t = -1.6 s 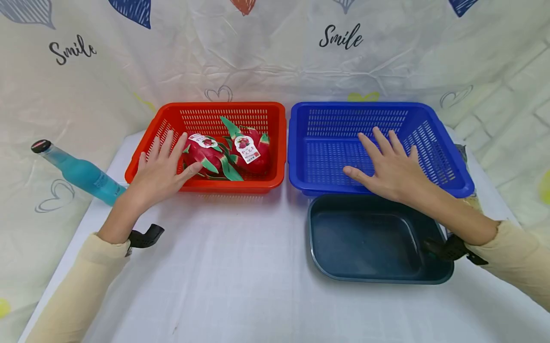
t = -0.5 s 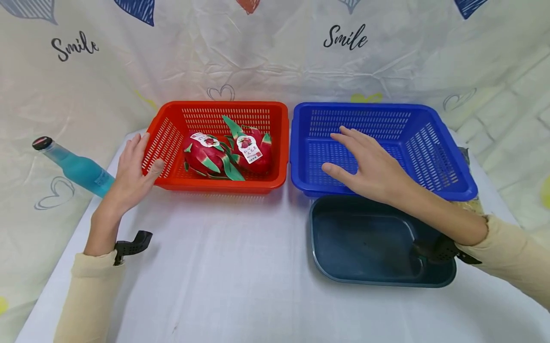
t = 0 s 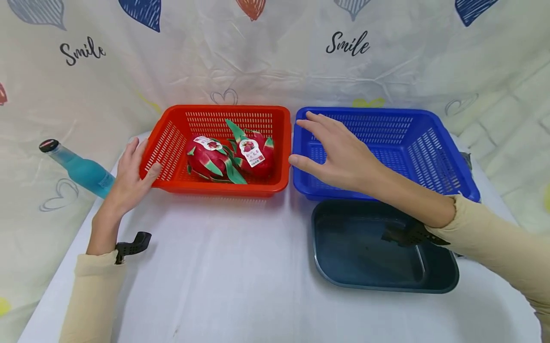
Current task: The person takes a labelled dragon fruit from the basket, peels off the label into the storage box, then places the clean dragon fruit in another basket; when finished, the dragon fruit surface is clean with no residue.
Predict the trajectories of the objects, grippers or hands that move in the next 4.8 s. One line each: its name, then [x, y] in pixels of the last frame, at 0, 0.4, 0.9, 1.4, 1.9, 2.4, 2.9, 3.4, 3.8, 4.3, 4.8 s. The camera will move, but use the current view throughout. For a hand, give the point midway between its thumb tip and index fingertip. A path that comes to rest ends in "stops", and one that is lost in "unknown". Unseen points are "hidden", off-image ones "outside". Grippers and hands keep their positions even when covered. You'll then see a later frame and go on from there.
right hand: [301, 141] [265, 125] [249, 76] [222, 74] [201, 86] [202, 113] [197, 138] [201, 143] [200, 150] [198, 154] [201, 155]

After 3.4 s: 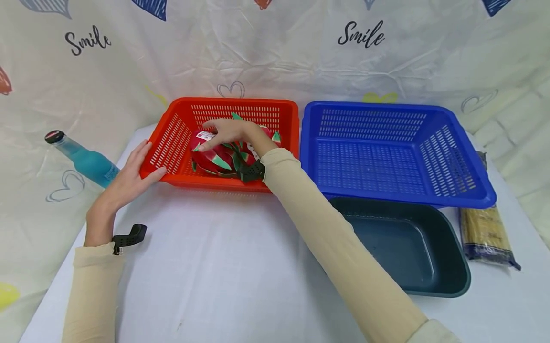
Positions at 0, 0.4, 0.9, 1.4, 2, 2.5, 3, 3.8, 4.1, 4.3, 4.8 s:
red dragon fruit: [214, 155] [211, 155] [209, 156] [209, 157] [207, 158] [206, 158] [205, 157] [189, 129] [182, 123] [175, 122] [186, 128]
white fruit label sticker: [207, 136] [204, 140] [202, 142] [204, 143] [203, 143] [201, 146] [200, 143] [189, 113] [183, 107] [175, 105] [184, 114]
right hand: [207, 137] [206, 144] [204, 149] [207, 149] [207, 153] [207, 156] [205, 154] [190, 123] [183, 120] [176, 121] [187, 127]

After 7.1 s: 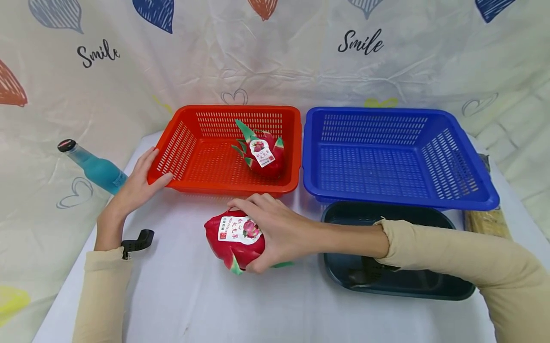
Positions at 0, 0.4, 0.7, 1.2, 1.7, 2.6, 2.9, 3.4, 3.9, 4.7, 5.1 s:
left hand: [170, 162] [170, 162] [170, 162] [170, 161] [170, 161] [170, 161] [169, 161] [171, 161] [199, 183] [253, 230] [256, 231]
right hand: [243, 239] [244, 239] [243, 240] [246, 237] [247, 237] [252, 236] [252, 235] [252, 236] [252, 236] [256, 238] [257, 237]

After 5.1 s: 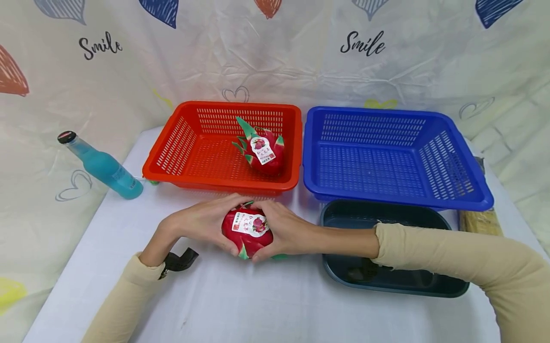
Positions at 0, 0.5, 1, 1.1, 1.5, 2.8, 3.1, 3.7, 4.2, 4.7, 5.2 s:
right hand: [257, 233] [259, 226] [260, 224] [260, 223] [260, 222] [260, 217] stops

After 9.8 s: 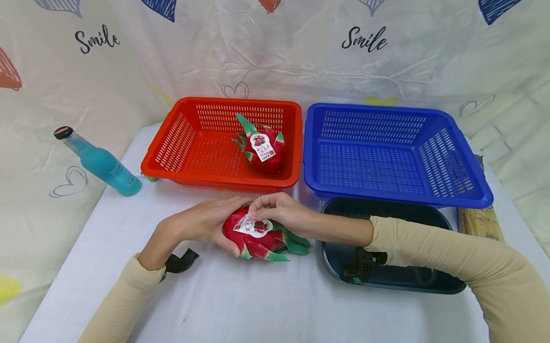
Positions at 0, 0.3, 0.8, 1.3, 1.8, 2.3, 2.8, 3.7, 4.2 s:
white fruit label sticker: [253, 226] [254, 226] [256, 215] [263, 227] [280, 235] [312, 228] [341, 234] [349, 235] [345, 234]
right hand: [256, 217] [257, 216] [259, 211] [264, 216] [281, 224] [314, 225] [342, 229] [349, 231] [349, 230]

